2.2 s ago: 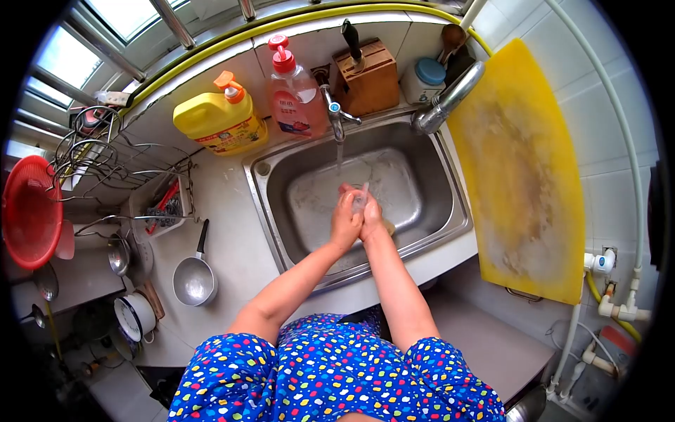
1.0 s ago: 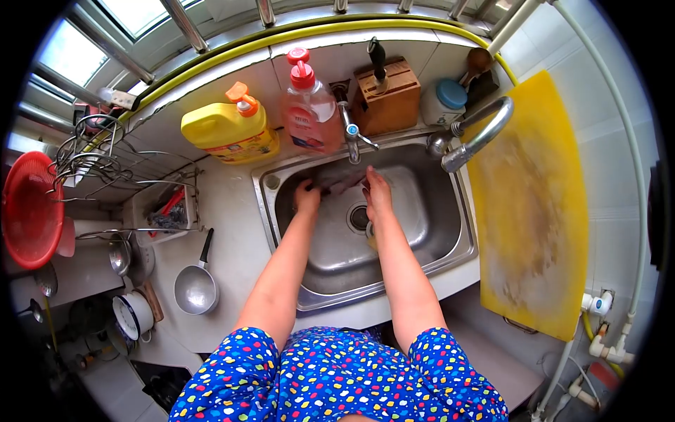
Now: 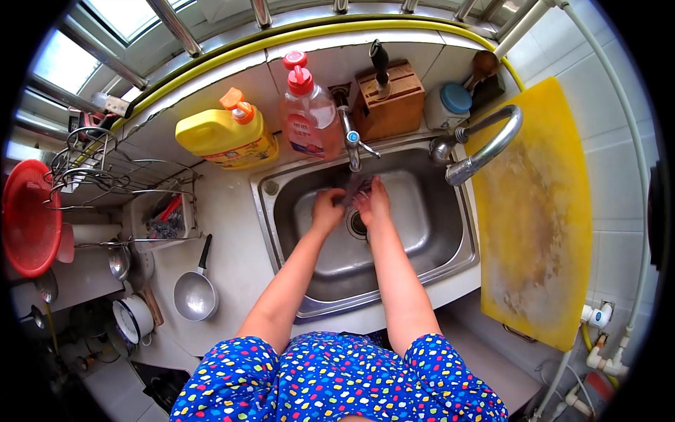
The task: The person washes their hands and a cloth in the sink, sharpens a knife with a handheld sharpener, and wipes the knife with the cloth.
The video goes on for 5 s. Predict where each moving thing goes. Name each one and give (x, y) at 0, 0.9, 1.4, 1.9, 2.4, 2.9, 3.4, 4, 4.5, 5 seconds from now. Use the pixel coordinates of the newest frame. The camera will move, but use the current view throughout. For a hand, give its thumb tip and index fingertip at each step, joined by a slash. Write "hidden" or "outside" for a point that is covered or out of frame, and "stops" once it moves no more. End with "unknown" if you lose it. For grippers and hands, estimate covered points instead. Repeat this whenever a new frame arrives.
grey-purple cloth: (353, 190) (348, 206) (354, 200) (352, 194) (351, 189) (352, 185) (351, 198) (357, 200) (352, 213) (356, 233)
left hand: (343, 199)/(342, 189) (350, 208)/(358, 205) (355, 202)/(355, 195) (353, 203)/(349, 200) (313, 189)/(309, 187) (341, 188)/(340, 184) (340, 177)/(343, 180) (352, 179)/(352, 178) (357, 199)/(359, 192) (356, 191)/(354, 202)
right hand: (378, 176)/(368, 176) (350, 195)/(347, 197) (360, 192)/(343, 192) (359, 199)/(347, 201) (390, 171)/(380, 175) (371, 178)/(373, 171) (353, 185)/(346, 182) (355, 181)/(350, 179) (338, 227)/(337, 216) (346, 224)/(350, 225)

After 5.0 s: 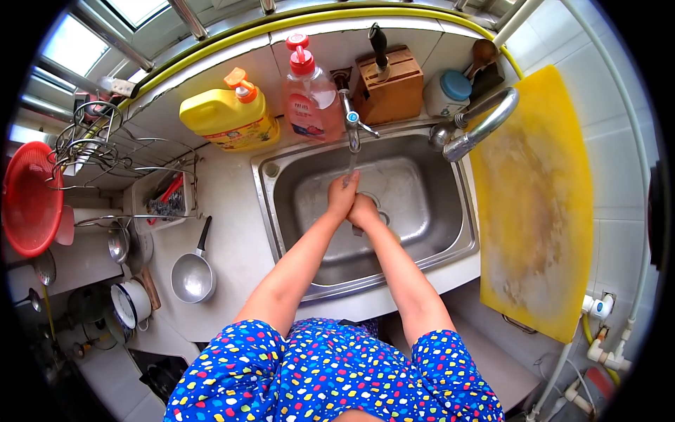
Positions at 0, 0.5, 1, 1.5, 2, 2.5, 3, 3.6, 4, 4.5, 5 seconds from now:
grey-purple cloth: (355, 216) (342, 172) (348, 177) (353, 177) (335, 184) (349, 252) (368, 257) (354, 255) (345, 253) (335, 252) (315, 278)
chrome tap lever with blue cap: (362, 124) (362, 124) (362, 124) (362, 124) (355, 131) (351, 136) stops
left hand: (356, 173)/(354, 185) (328, 165)/(330, 164) (339, 171)/(335, 170) (343, 169)/(346, 166) (350, 187)/(339, 190) (352, 251)/(340, 232) (372, 256)/(375, 224) (365, 237)/(363, 236) (356, 248)/(354, 242) (324, 255)/(322, 245) (303, 278)/(305, 268)
right hand: (346, 207)/(350, 208) (352, 167)/(352, 165) (362, 163)/(364, 161) (369, 165)/(368, 160) (350, 164)/(357, 146) (362, 234)/(345, 239) (359, 271)/(359, 261) (366, 257)/(366, 245) (363, 245)/(364, 235) (386, 231)/(379, 208) (87, 96)/(81, 103)

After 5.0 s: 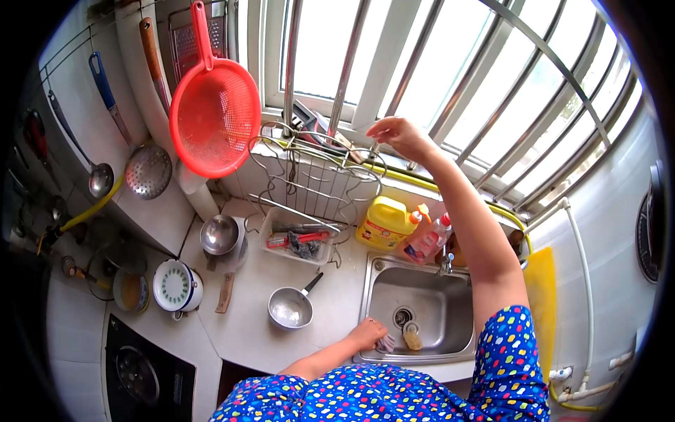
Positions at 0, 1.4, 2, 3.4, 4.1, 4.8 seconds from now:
grey-purple cloth: (385, 343) (385, 341) (384, 340) (383, 340) (384, 341) (390, 330)
black and red knife sharpener: (311, 124) (318, 121) (331, 95) (342, 296) stops
wooden-handled knife: (346, 146) (346, 146) (346, 146) (346, 146) (337, 137) (423, 233)
right hand: (383, 140)/(371, 135) (341, 132)/(340, 126) (356, 101)/(355, 106) (397, 248)/(389, 243) (355, 156)/(349, 141) (435, 261)/(435, 246)

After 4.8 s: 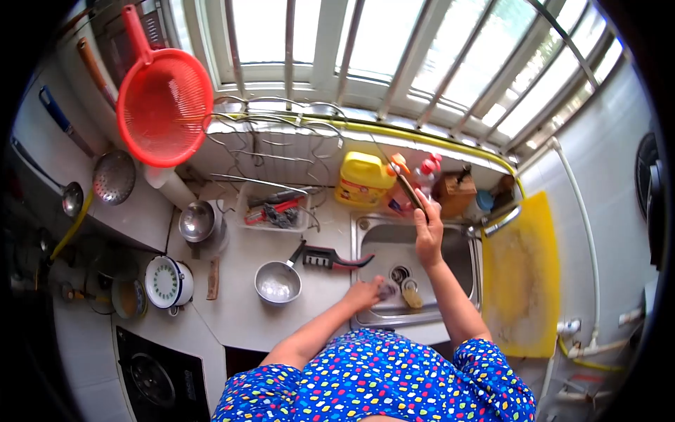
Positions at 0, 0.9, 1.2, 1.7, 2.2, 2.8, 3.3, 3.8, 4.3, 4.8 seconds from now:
grey-purple cloth: (386, 289) (406, 261) (387, 265) (351, 257) (406, 296) (486, 349) hidden hidden hidden hidden
black and red knife sharpener: (332, 260) (332, 260) (332, 260) (337, 258) (332, 242) (492, 344) hidden hidden hidden hidden
wooden-handled knife: (402, 179) (419, 269) (399, 282) (434, 309) (441, 357) outside outside outside hidden hidden
left hand: (383, 297)/(378, 282) (403, 267)/(397, 247) (391, 265)/(380, 253) (351, 267)/(351, 253) (340, 250)/(340, 245) (481, 356)/(488, 354) unknown
right hand: (419, 208)/(417, 192) (424, 298)/(418, 290) (410, 307)/(407, 299) (437, 331)/(430, 323) (428, 374)/(425, 366) outside outside outside unknown

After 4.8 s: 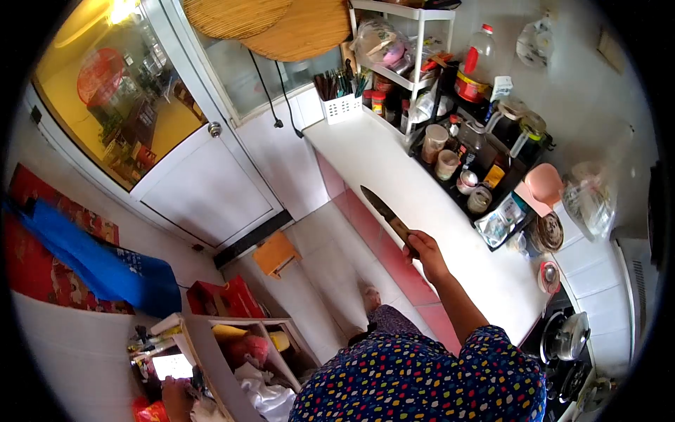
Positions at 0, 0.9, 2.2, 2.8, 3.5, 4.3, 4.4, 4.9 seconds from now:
grey-purple cloth: hidden (336, 145) (301, 164) (318, 153) (415, 202) (429, 261) (440, 247) (441, 269)
black and red knife sharpener: hidden hidden hidden hidden (218, 321) (218, 321) (218, 321) (212, 338)
wooden-handled knife: (391, 218) (349, 142) hidden hidden hidden hidden hidden hidden
left hand: (193, 393)/(186, 386) (329, 141)/(325, 134) (300, 158)/(301, 155) (320, 146)/(323, 146) (418, 198)/(427, 203) (449, 253)/(445, 256) (457, 249)/(454, 251) (457, 263)/(453, 259)
right hand: (412, 236)/(403, 235) (366, 157)/(360, 156) (346, 70)/(346, 76) (343, 109)/(348, 105) (406, 212)/(419, 219) (367, 295)/(371, 307) (293, 328)/(285, 342) (206, 344)/(204, 345)

